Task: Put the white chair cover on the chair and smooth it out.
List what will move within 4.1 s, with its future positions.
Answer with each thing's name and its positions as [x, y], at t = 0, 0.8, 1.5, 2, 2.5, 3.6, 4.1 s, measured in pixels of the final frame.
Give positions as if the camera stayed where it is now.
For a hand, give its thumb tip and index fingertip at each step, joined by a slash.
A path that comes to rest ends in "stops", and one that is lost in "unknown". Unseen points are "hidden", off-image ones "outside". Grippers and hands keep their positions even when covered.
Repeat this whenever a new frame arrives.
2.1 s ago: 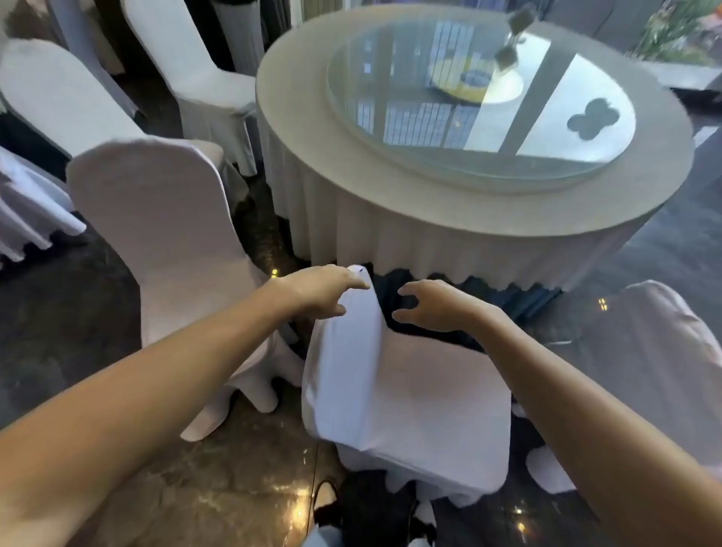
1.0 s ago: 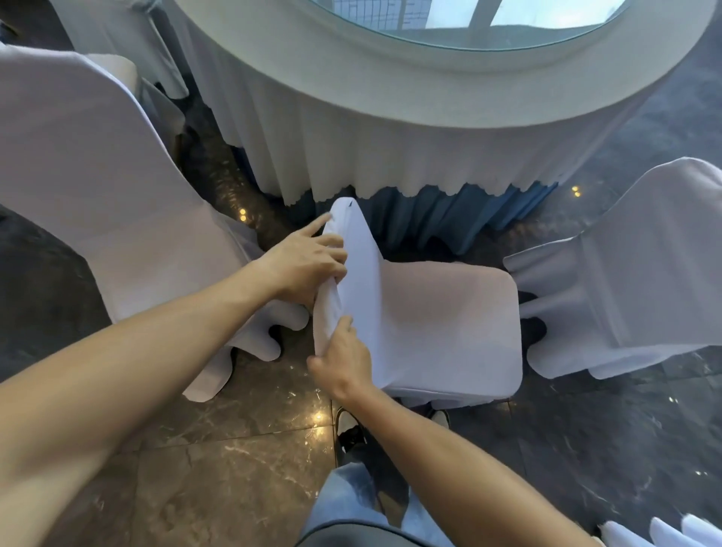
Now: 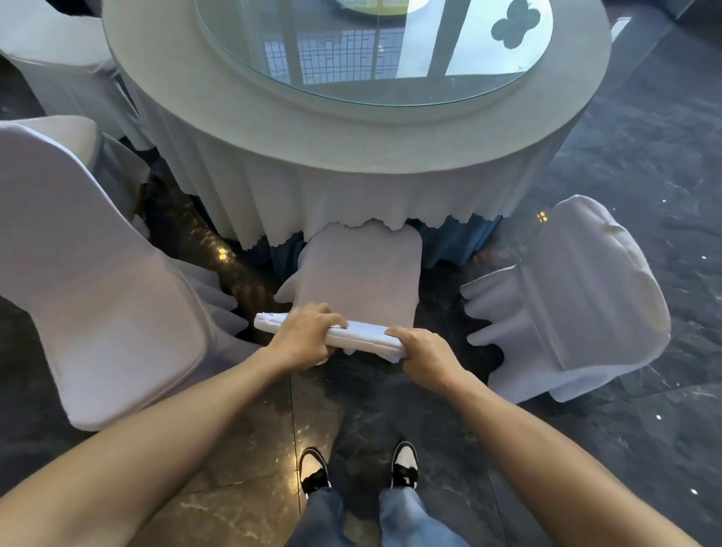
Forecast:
white covered banquet chair: [352, 300] [377, 266] [378, 249] [401, 255] stops
white covered banquet chair: [570, 310] [570, 310] [570, 310] [570, 310] [576, 304] [587, 268] [544, 234]
left hand: [333, 343]/[345, 323] [374, 280]/[387, 264] [389, 261]/[392, 254] [533, 214]/[549, 180] [580, 243]/[627, 220] [595, 212]/[600, 207] [583, 211]/[571, 213]
right hand: [411, 361]/[385, 336] [449, 279]/[430, 273] [454, 254]/[436, 249] [558, 233]/[552, 206] [627, 300]/[654, 281] [654, 263]/[642, 258] [647, 239]/[623, 231]

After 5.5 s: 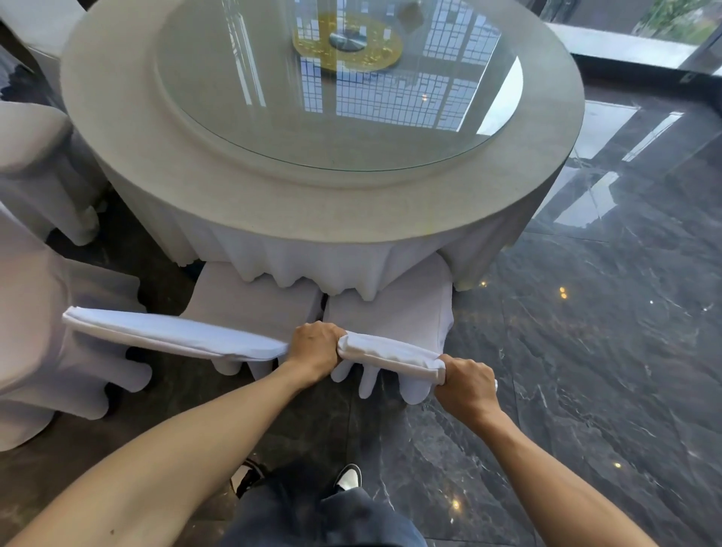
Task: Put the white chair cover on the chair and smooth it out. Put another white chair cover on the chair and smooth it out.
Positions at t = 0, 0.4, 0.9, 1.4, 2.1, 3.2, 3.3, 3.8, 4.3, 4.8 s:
white covered banquet chair: [231, 325] [231, 325] [231, 325] [231, 325] [227, 312] [249, 297] [250, 295] [257, 296] [252, 310] [252, 310]
white covered banquet chair: [389, 333] [398, 335] [407, 324] [388, 315] [375, 316] [375, 316] [375, 316] [397, 323] [420, 326] [420, 326]
left hand: [342, 342]/[340, 343] [355, 343]/[351, 344] [362, 333]/[362, 336] [328, 336]/[333, 319] [162, 345]/[177, 338] [206, 307]/[214, 306] [216, 309]/[225, 304] [220, 312]/[228, 306] [37, 287]/[42, 255] outside
right hand: [445, 381]/[444, 378] [463, 376]/[455, 371] [476, 356]/[464, 355] [409, 348]/[408, 332] [220, 359]/[222, 343] [279, 312]/[293, 294] [299, 316]/[312, 297] [318, 328]/[328, 323] [117, 272]/[134, 249] outside

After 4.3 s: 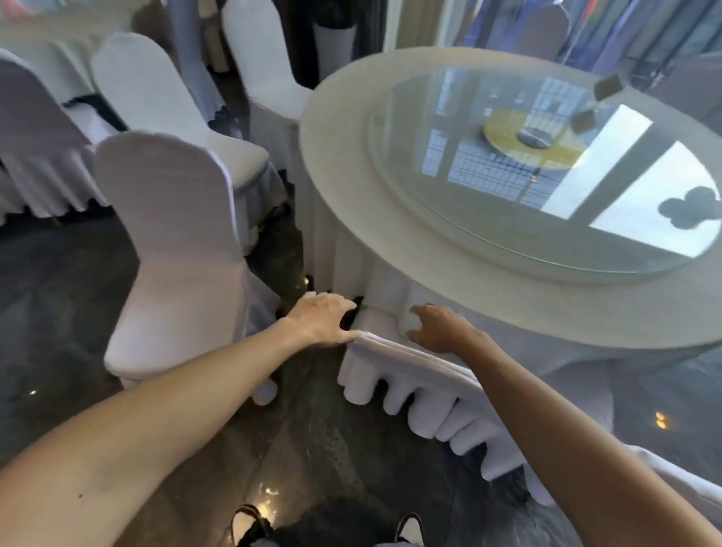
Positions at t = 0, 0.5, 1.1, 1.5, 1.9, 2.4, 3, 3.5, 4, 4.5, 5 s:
white covered banquet chair: [183, 265] [183, 265] [183, 265] [183, 265] [173, 258] [194, 258] [181, 261] [214, 261] [226, 280] [269, 273] [272, 279]
left hand: [351, 329]/[345, 299] [171, 257]/[175, 210] [117, 173]/[130, 133] [114, 129]/[139, 112] [129, 127]/[151, 129] [140, 134]/[152, 144] [118, 144]/[132, 146] [101, 202]/[109, 204] [118, 247]/[133, 252] [188, 242]/[207, 249] [192, 265]/[207, 261]
right hand: [400, 329]/[404, 307] [226, 245]/[242, 207] [148, 162]/[178, 140] [131, 143]/[171, 143] [95, 129]/[126, 149] [104, 140]/[137, 164] [89, 157]/[119, 158] [91, 234]/[113, 225] [147, 292]/[157, 285] [241, 286]/[244, 282] [252, 299]/[252, 294]

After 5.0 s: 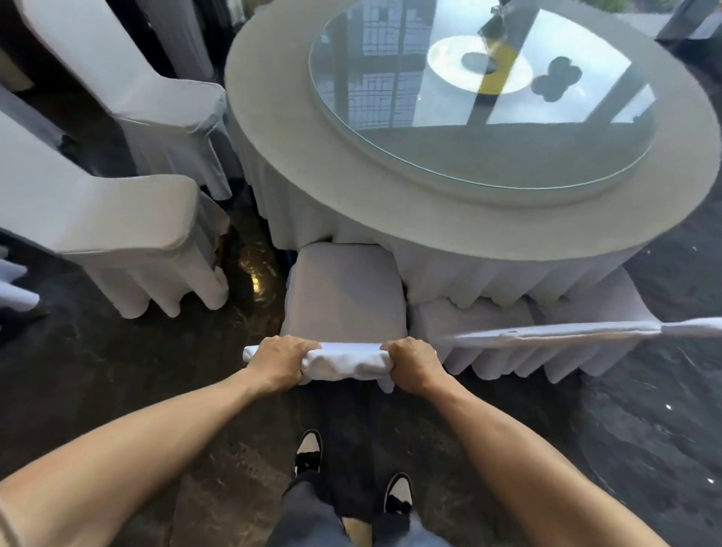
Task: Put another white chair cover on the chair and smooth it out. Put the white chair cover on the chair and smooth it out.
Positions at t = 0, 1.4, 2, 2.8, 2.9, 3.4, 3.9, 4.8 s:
white covered banquet chair: [483, 333] [483, 333] [492, 334] [497, 329] [497, 328] [501, 330] [449, 297] [449, 297]
white covered banquet chair: [344, 327] [351, 311] [350, 318] [351, 319] [351, 318] [353, 312] [277, 256] [277, 256]
left hand: [305, 372]/[315, 357] [380, 350]/[389, 333] [424, 332]/[426, 329] [427, 331]/[429, 327] [427, 331]/[430, 325] [449, 329]/[433, 326] [251, 288]/[233, 264] outside
right hand: [400, 371]/[389, 364] [454, 340]/[453, 317] [559, 341]/[548, 337] [557, 331]/[552, 332] [558, 332]/[552, 332] [505, 325]/[505, 316] [289, 264]/[293, 239] outside

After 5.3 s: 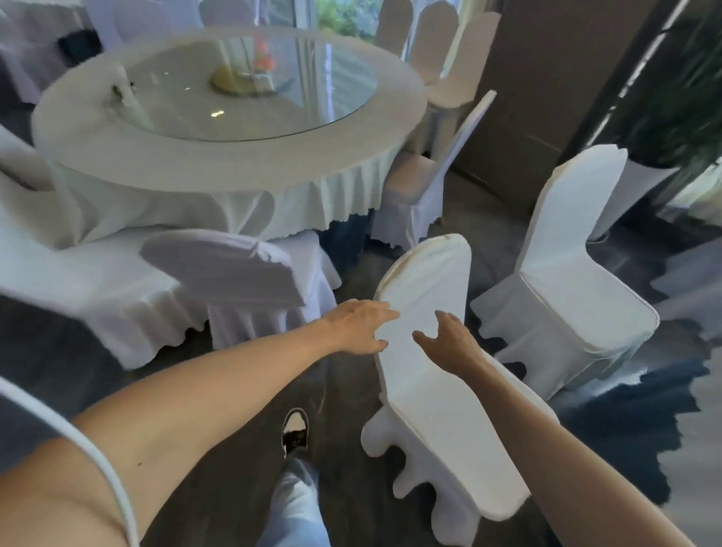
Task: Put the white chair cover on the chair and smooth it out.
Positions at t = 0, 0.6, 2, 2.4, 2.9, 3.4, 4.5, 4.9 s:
white covered banquet chair: [434, 378] [452, 390] [531, 421] [565, 434] [583, 444] [592, 440] [592, 428] [592, 428]
left hand: [387, 341]/[398, 309] [404, 247]/[441, 240] [536, 276]/[536, 280] [599, 300]/[594, 307] [628, 309]/[626, 314] [628, 288]/[649, 307] [627, 163]/[653, 173] [592, 141]/[604, 169]
right hand: [416, 333]/[438, 317] [389, 254]/[417, 270] [516, 307]/[520, 309] [574, 339]/[579, 338] [602, 345]/[610, 346] [623, 304]/[630, 314] [626, 172]/[649, 188] [569, 154]/[580, 176]

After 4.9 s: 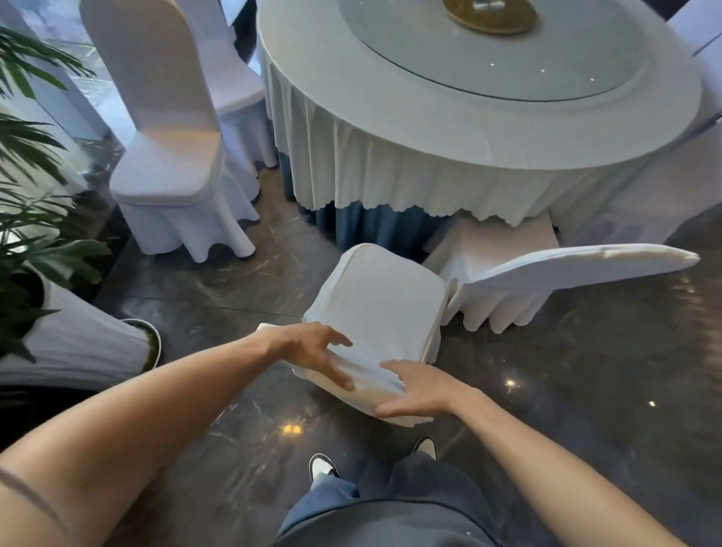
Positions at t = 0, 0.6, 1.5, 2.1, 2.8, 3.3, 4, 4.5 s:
white covered banquet chair: [367, 338] [372, 319] [394, 250] [398, 253] [405, 246] [399, 249] [394, 278] [394, 278]
left hand: [352, 387]/[354, 342] [329, 334]/[343, 335] [401, 229]/[407, 227] [410, 228]/[417, 230] [450, 233]/[459, 229] [395, 221]/[398, 217] [179, 125]/[181, 116] [150, 92]/[144, 80]
right hand: [380, 415]/[381, 373] [408, 372]/[396, 354] [466, 250]/[460, 244] [475, 252]/[468, 245] [491, 246]/[492, 244] [446, 240]/[442, 233] [250, 127]/[254, 125] [206, 84]/[206, 78]

